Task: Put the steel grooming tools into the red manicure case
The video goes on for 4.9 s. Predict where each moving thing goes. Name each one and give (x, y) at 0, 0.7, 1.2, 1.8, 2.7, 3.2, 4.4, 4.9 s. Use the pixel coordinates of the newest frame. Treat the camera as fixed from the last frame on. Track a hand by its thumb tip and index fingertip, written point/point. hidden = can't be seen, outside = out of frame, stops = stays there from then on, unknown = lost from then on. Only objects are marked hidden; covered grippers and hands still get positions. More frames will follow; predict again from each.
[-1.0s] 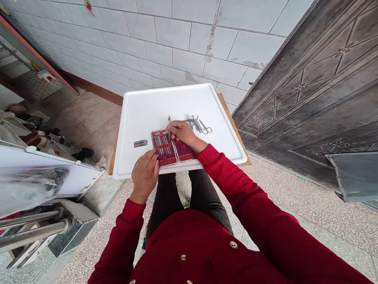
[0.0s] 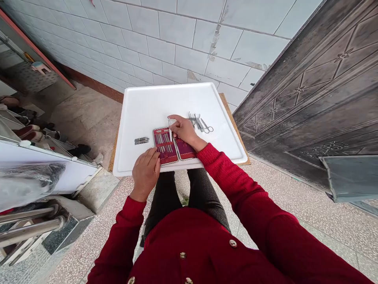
slim steel tool with a pointed blade: (170, 130) (168, 130) (168, 133) (170, 136) (170, 138) (170, 141) hidden hidden
right hand: (170, 127)/(166, 119) (163, 121)/(163, 118) (167, 122)/(164, 125) (166, 123)/(165, 126) (167, 129)/(167, 132) (173, 137)/(168, 135) (144, 140)/(144, 142) (144, 146)/(141, 146)

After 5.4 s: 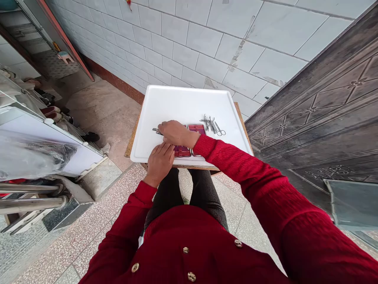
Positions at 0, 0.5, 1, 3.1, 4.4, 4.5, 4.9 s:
large steel nail clipper: (161, 133) (181, 149) (179, 152) hidden hidden hidden hidden
small steel nail clipper: (156, 129) (156, 129) (156, 129) hidden (178, 149) stops
right hand: (166, 136)/(163, 133) (190, 149)/(187, 153) (186, 153)/(185, 155) unknown

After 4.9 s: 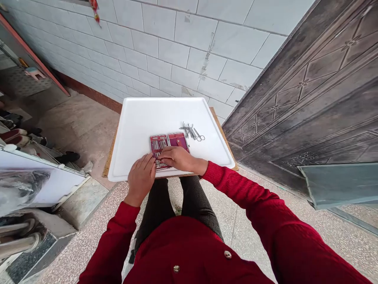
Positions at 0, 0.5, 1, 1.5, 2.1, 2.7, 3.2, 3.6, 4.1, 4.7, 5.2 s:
flat steel nail file: hidden hidden hidden hidden hidden hidden (184, 128) (186, 127) (186, 129) (198, 124) hidden
left hand: (153, 165)/(157, 158) (156, 149)/(157, 147) (171, 132)/(171, 134) (168, 131)/(170, 135) stops
right hand: (162, 159)/(158, 160) (197, 120)/(196, 124) (188, 123)/(191, 127) (187, 130)/(190, 135) (184, 131)/(185, 129) (186, 129)/(186, 131) (184, 129)/(186, 131) (183, 127)/(185, 124) (186, 128)/(183, 120) (199, 122)/(196, 117) (195, 124)/(193, 125)

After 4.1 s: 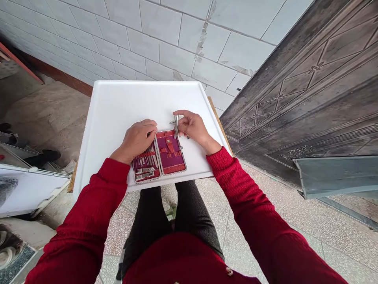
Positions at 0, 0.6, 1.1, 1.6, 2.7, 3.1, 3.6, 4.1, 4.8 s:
flat steel nail file: (177, 126) (192, 119) hidden hidden hidden hidden hidden hidden hidden
thin steel manicure stick: hidden hidden hidden (181, 130) (174, 141) (174, 145) (175, 144) (174, 145) hidden
right hand: (177, 125)/(174, 115) (193, 118)/(189, 111) (188, 120)/(186, 120) (182, 129)/(184, 130) (171, 140)/(168, 131) (169, 140)/(171, 137) (170, 135)/(172, 133) (172, 137)/(171, 138) (188, 123)/(186, 124)

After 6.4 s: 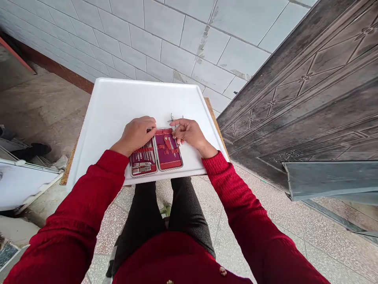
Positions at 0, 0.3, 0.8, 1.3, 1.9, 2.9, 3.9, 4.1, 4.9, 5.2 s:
flat steel nail file: hidden hidden hidden hidden hidden (194, 124) (194, 124) (196, 122) (174, 128) (175, 137)
small steel tweezers: (175, 133) (175, 133) (175, 137) (176, 139) (176, 145) stops
right hand: (170, 135)/(170, 127) (170, 136)/(169, 129) (171, 138)/(169, 136) (175, 134)/(173, 136) (185, 127)/(184, 128) (193, 122)/(193, 127) (196, 124)/(196, 126) (197, 124)/(196, 126) (174, 134)/(170, 124) (173, 134)/(170, 130)

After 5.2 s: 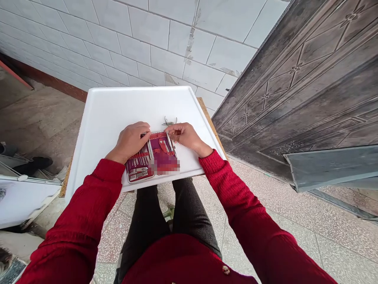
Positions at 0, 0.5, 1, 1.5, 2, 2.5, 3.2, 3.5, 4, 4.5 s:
flat steel nail file: (169, 140) (170, 143) (169, 147) (170, 147) (171, 148) (170, 145) (169, 149) (169, 149) (169, 149) hidden
right hand: (168, 137)/(165, 134) (174, 136)/(166, 140) (162, 141)/(169, 143) (165, 142)/(169, 143) (165, 146)/(171, 147) (164, 138)/(169, 140) (181, 116)/(181, 122) (188, 120)/(187, 122) (186, 127)/(185, 130) (179, 127)/(175, 127)

